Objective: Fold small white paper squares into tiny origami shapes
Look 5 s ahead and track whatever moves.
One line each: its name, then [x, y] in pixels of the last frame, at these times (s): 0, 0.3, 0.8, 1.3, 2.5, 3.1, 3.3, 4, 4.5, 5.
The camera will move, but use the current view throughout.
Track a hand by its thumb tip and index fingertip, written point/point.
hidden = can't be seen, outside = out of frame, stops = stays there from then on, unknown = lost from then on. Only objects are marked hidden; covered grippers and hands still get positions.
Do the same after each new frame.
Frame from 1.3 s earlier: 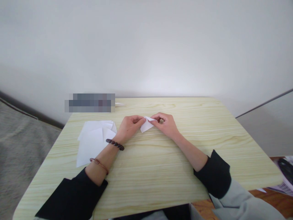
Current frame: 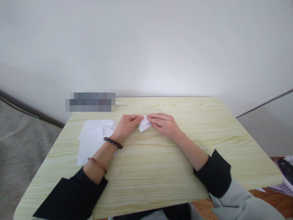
right hand: [152, 122]/[145, 121] [152, 122]/[145, 122] [153, 123]/[145, 121] [153, 118]/[148, 117] [148, 123]/[149, 123] [147, 123]/[148, 122] [147, 124]/[148, 123] [147, 122]/[147, 123] [147, 122]/[150, 124] [151, 124]/[152, 126]

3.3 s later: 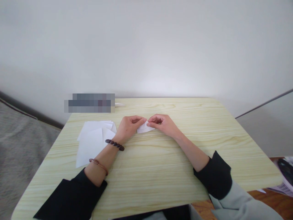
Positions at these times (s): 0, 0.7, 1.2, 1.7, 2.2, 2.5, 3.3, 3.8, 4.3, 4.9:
small folded white origami paper: [145, 127] [145, 128] [146, 127] [145, 126] [147, 124] [147, 124] [148, 121] [146, 124] [149, 123] [147, 120]
right hand: [147, 125]/[148, 123] [147, 123]/[147, 124] [148, 123]/[150, 125] [151, 125]/[152, 127] [151, 122]/[151, 125] stops

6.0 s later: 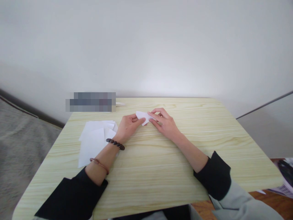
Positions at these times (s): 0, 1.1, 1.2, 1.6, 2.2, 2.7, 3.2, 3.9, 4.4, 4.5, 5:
left hand: [146, 119]/[146, 118] [146, 118]/[144, 118] [146, 118]/[143, 118] [146, 118]/[143, 118] [146, 119]/[140, 121] [147, 119]/[139, 121] [146, 120]/[144, 120] [145, 116]/[143, 115] [146, 119]/[146, 120] stops

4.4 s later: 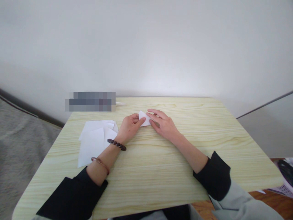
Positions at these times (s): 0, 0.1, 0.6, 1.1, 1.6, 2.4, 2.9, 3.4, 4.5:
small folded white origami paper: [144, 118] [144, 118] [144, 119] [145, 118] [143, 116] [145, 118] [145, 118] [145, 118] [147, 124]
left hand: [146, 119]/[146, 119] [146, 119]/[146, 120] [145, 118]/[146, 120] [148, 120]/[144, 111] [145, 117]/[140, 116] [146, 120]/[138, 120] [146, 120]/[138, 121] [147, 119]/[139, 121] [147, 118]/[145, 115]
right hand: [151, 121]/[145, 115] [152, 121]/[145, 115] [150, 122]/[143, 116] [152, 118]/[147, 116] [155, 116]/[152, 114] [154, 116]/[153, 115] [154, 116]/[153, 115] [153, 117]/[152, 114] [150, 120]/[151, 123]

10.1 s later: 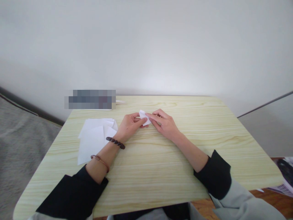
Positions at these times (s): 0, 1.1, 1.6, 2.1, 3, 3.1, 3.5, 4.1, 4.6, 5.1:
small folded white origami paper: [145, 118] [146, 117] [147, 119] [147, 120] [148, 122] [149, 122] [150, 121] [148, 123] [148, 123] [149, 120]
left hand: [149, 119]/[149, 117] [148, 116]/[147, 117] [148, 119]/[147, 118] [149, 119]/[148, 121] [145, 122]/[147, 125] [145, 123]/[149, 124] [146, 124]/[151, 124] [148, 122]/[148, 123] [147, 122]/[148, 124] [150, 121]/[148, 118]
right hand: [152, 120]/[144, 115] [154, 117]/[153, 111] [150, 119]/[151, 120] [150, 120]/[150, 120] [151, 121]/[150, 122] [152, 121]/[151, 123] [153, 120]/[152, 122] [152, 123]/[151, 125] [156, 123]/[150, 123] [153, 118]/[152, 116]

